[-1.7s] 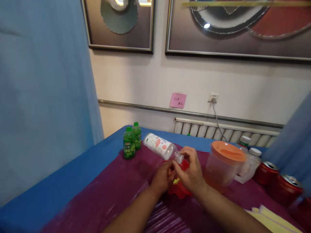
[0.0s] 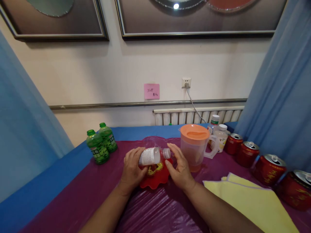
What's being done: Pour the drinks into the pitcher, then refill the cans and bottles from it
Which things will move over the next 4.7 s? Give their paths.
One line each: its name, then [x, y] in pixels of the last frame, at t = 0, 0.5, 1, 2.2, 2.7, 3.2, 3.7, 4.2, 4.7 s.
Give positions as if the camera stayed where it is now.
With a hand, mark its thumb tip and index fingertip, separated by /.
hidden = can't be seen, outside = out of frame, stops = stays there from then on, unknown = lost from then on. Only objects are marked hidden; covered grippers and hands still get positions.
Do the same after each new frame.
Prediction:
clear bottle with white and pink label: [153, 156] [153, 156] [154, 156] [146, 155] [147, 155] [150, 156] [152, 157] [154, 159] [154, 160]
white bottle cap: [167, 153] [168, 154] [170, 155] [166, 171] [175, 204] stops
clear pitcher with orange lid: [194, 148] [194, 148] [194, 148] [194, 148] [194, 148] [194, 148] [191, 142] [183, 130] [177, 131]
left hand: [146, 163]/[145, 150] [146, 163]/[146, 149] [147, 164]/[147, 149] [151, 162]/[144, 152] [152, 163]/[147, 154] [154, 165]/[147, 154] [154, 168]/[147, 154] [155, 172]/[150, 156] [157, 172]/[151, 157]
right hand: [168, 160]/[168, 146] [168, 159]/[168, 145] [171, 157]/[170, 149] [162, 174]/[169, 172] [175, 221]/[176, 207] [211, 141]/[213, 144] [198, 120]/[206, 131] [174, 107]/[191, 111] [164, 111]/[182, 112]

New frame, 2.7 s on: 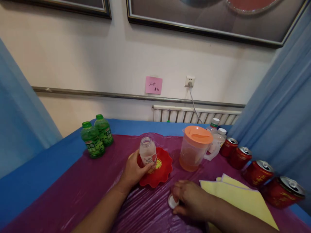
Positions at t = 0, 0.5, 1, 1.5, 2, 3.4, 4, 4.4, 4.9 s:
clear bottle with white and pink label: [148, 153] [150, 153] [152, 155] [155, 157] stops
clear pitcher with orange lid: [194, 149] [194, 149] [192, 143] [188, 132] [183, 132] [186, 130] stops
left hand: [153, 162]/[148, 151] [154, 163]/[147, 152] [154, 166]/[147, 151] [156, 170]/[150, 154] [157, 170]/[151, 154] [156, 172]/[152, 157] stops
right hand: [174, 218]/[175, 205] [214, 144]/[214, 147] [205, 123]/[211, 134] [186, 108]/[202, 114] [176, 111]/[193, 114] [176, 110]/[195, 112] [177, 110]/[196, 112] stops

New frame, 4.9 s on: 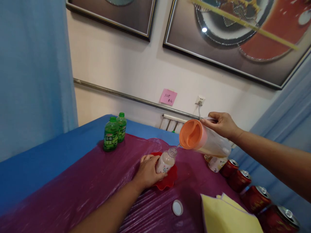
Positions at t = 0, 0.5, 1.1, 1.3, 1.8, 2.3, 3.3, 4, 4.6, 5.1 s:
white bottle cap: [177, 208] [177, 208] [177, 208] [177, 208] [177, 208] [177, 208] [177, 208] [177, 208] [178, 204] [179, 146]
clear pitcher with orange lid: [204, 138] [206, 139] [205, 140] [205, 140] [205, 140] [205, 143] [196, 148] [201, 144] stops
left hand: [166, 175]/[163, 160] [166, 176]/[162, 161] [166, 176]/[163, 161] [166, 176]/[163, 161] [166, 177]/[162, 162] [166, 177]/[162, 162] [165, 174]/[161, 157] [163, 169]/[159, 156] [164, 166]/[159, 155] [166, 172]/[162, 156]
right hand: [201, 121]/[215, 125] [201, 121]/[216, 125] [201, 121]/[216, 126] [201, 121]/[216, 126] [201, 121]/[216, 126] [201, 123]/[216, 128] [205, 129]/[210, 139] [209, 149]/[209, 151] [179, 210]/[174, 199] [181, 144]/[183, 145]

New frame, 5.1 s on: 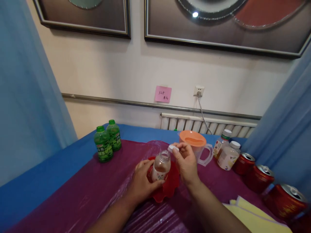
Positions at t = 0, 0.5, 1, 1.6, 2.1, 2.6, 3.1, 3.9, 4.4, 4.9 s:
clear bottle with white and pink label: [161, 169] [162, 169] [161, 169] [161, 169] [161, 170] [162, 171] [161, 169] [162, 171] [162, 166] [245, 168]
white bottle cap: [173, 149] [169, 154] [169, 155] [169, 156] [169, 156] [170, 159] [167, 156] [169, 157] [164, 153] [259, 153]
left hand: [163, 181]/[158, 162] [163, 182]/[159, 164] [164, 179]/[159, 163] [163, 180]/[160, 163] [162, 182]/[160, 163] [165, 184]/[161, 164] [165, 182]/[160, 164] [163, 184]/[161, 165] [162, 178]/[158, 159] [160, 169]/[158, 157]
right hand: [172, 148]/[177, 148] [168, 159]/[171, 153] [169, 160]/[166, 151] [170, 160]/[166, 152] [169, 161]/[167, 152] [167, 167]/[170, 144] [168, 164]/[171, 145] [170, 161]/[172, 151] [156, 172]/[162, 152] [239, 159]/[252, 155]

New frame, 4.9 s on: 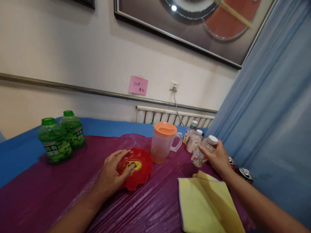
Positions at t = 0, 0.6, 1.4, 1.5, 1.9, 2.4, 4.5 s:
white bottle cap: [212, 139] [209, 142] [207, 143] stops
yellow cloth: [208, 204] [208, 204] [207, 203] [209, 199] [222, 188] [201, 218] [191, 196]
green plastic bottle: [55, 141] [55, 141] [55, 141] [55, 141] [55, 141] [55, 141] [47, 143]
left hand: [132, 165]/[130, 153] [132, 164]/[132, 156] [134, 165]/[135, 157] [134, 166]/[136, 158] [135, 168]/[137, 160] [135, 168]/[137, 161] [69, 145]/[52, 147]
right hand: [200, 146]/[209, 142] [198, 144]/[209, 144] [199, 204]/[207, 199] [201, 203]/[208, 199] [220, 188]/[212, 173] [187, 183]/[187, 181] [119, 229]/[109, 224]

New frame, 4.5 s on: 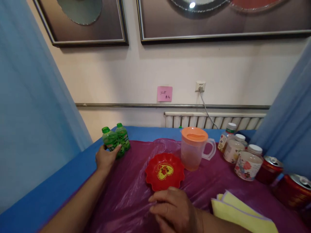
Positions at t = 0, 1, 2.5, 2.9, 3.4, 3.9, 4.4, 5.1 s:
clear pitcher with orange lid: [193, 149] [193, 147] [190, 130] [191, 130] [190, 130] [190, 129] stops
green plastic bottle: [111, 144] [159, 159] [161, 163] stops
left hand: [122, 144]/[114, 145] [162, 162]/[155, 153] [165, 170]/[160, 156] stops
right hand: [158, 219]/[150, 212] [209, 134]/[212, 145] [180, 110]/[201, 113] [181, 110]/[201, 111] [178, 110]/[198, 111] [179, 109]/[199, 111] stops

